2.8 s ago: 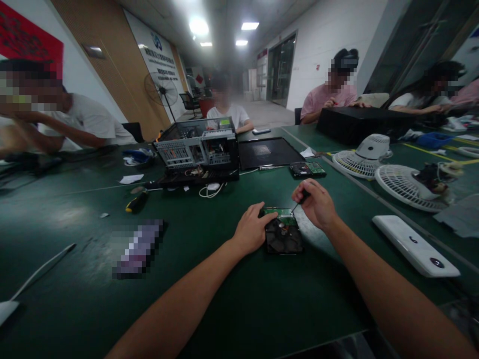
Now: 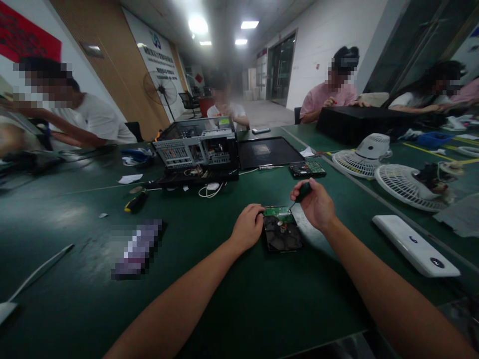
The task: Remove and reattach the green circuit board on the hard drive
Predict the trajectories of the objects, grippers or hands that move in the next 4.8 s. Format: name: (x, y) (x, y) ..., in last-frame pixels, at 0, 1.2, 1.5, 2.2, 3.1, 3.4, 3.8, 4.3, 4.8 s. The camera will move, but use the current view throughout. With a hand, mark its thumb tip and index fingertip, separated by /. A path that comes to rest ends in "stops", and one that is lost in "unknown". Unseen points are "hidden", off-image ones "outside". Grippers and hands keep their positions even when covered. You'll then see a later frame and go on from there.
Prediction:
right hand: (311, 176)/(300, 185) (305, 181)/(297, 184) (314, 178)/(304, 188) (315, 177)/(300, 189) (308, 183)/(300, 178) (304, 184)/(297, 181) (306, 184)/(303, 181) (310, 182)/(303, 185) (304, 186)/(298, 190)

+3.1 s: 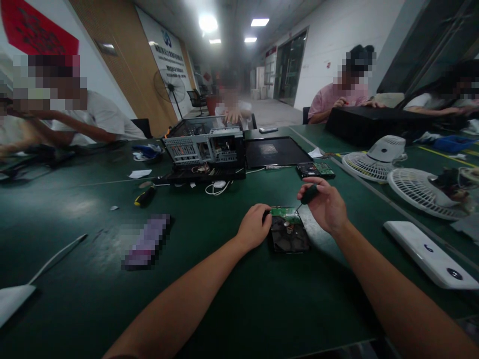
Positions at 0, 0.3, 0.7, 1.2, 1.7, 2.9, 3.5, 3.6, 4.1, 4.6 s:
right hand: (317, 185)/(309, 179) (314, 186)/(307, 183) (316, 186)/(313, 183) (320, 184)/(312, 187) (313, 188)/(307, 192) (314, 182)/(306, 186) (314, 182)/(304, 183) (313, 183)/(304, 183) (309, 186)/(303, 182) (313, 182)/(306, 185)

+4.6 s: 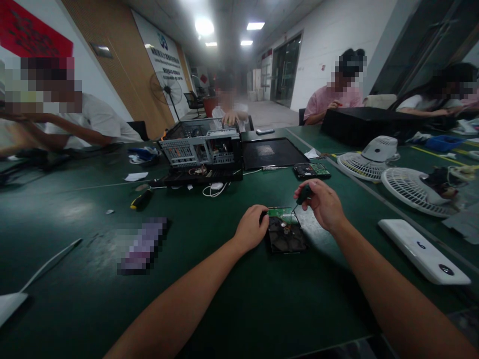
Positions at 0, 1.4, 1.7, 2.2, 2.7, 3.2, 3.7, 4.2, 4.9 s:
right hand: (309, 183)/(302, 186) (303, 190)/(299, 200) (306, 188)/(301, 198) (307, 186)/(302, 192) (308, 183)/(300, 189) (306, 185)/(298, 183) (305, 186)/(303, 188) (306, 185)/(298, 191) (293, 193)/(299, 186)

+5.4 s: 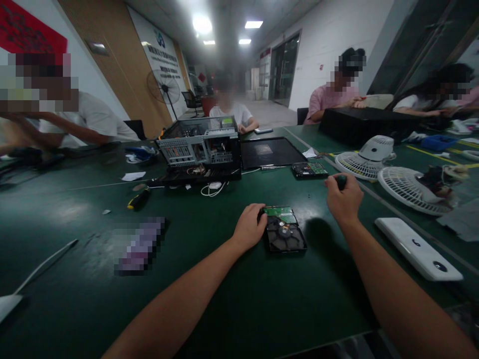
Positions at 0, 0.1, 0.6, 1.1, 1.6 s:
green and black handled screwdriver: (340, 182) (337, 182) (315, 196) stops
left hand: (265, 213)/(267, 204) (264, 211)/(266, 204) (261, 211)/(266, 208) (274, 219)/(276, 208) (279, 224)/(279, 211)
right hand: (331, 176)/(331, 178) (330, 179)/(330, 180) (311, 195)/(311, 194) (310, 197)/(313, 197) (310, 198)/(314, 199)

